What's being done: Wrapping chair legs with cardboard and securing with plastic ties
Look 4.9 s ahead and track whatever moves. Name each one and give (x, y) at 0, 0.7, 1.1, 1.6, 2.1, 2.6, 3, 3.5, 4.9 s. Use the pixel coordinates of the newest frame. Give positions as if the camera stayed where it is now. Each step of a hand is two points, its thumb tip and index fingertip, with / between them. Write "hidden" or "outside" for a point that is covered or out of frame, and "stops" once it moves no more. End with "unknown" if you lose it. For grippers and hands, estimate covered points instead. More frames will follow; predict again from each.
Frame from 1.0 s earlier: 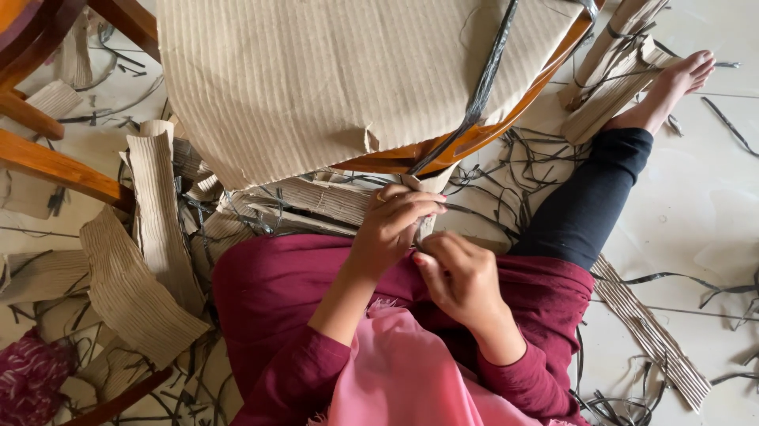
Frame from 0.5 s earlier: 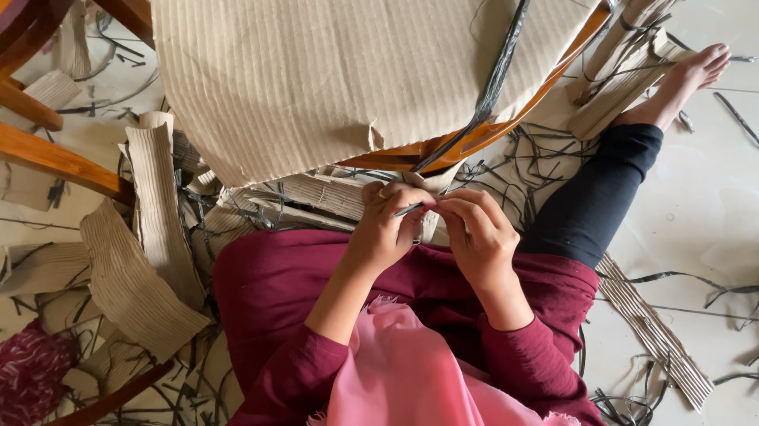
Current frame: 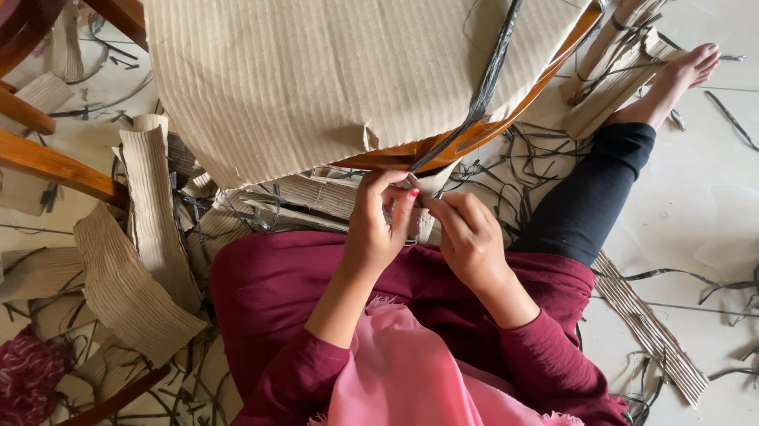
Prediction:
left hand: (411, 192)/(402, 174) (414, 209)/(410, 210) (388, 184)/(387, 193) (391, 166)/(383, 176) (411, 190)/(408, 190) (426, 197)/(421, 194) (421, 197)/(424, 193) (412, 201)/(389, 170) (409, 201)/(381, 176)
right hand: (441, 206)/(429, 204) (436, 204)/(432, 203) (422, 216)/(427, 220) (438, 207)/(439, 220) (435, 194)/(438, 206) (418, 224)/(426, 233) (419, 203)/(426, 207) (422, 192)/(425, 195) (424, 199)/(421, 201)

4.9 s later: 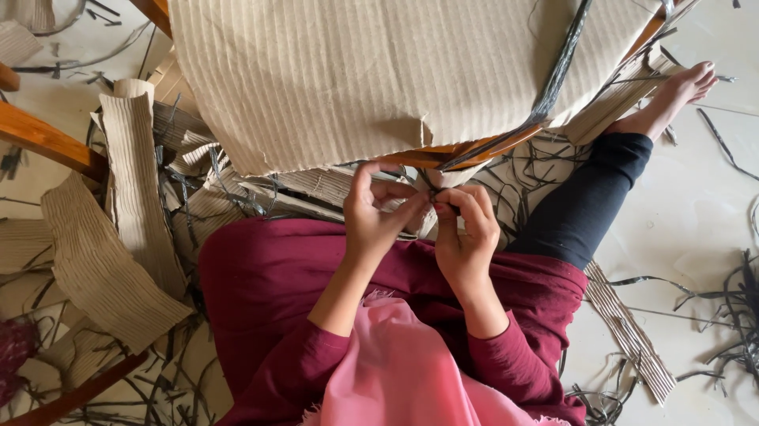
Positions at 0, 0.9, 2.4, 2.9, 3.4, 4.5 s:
corrugated cardboard strip: (308, 206) (308, 206) (346, 219) (354, 224) (377, 243) (477, 243)
left hand: (425, 196)/(397, 168) (421, 199)/(391, 161) (357, 225)/(364, 223) (356, 218)/(360, 217) (363, 244)/(352, 208) (415, 177)/(436, 172)
right hand: (444, 196)/(440, 198) (435, 199)/(436, 199) (383, 241)/(377, 233) (386, 237)/(376, 225) (362, 262)/(353, 268) (481, 205)/(480, 168)

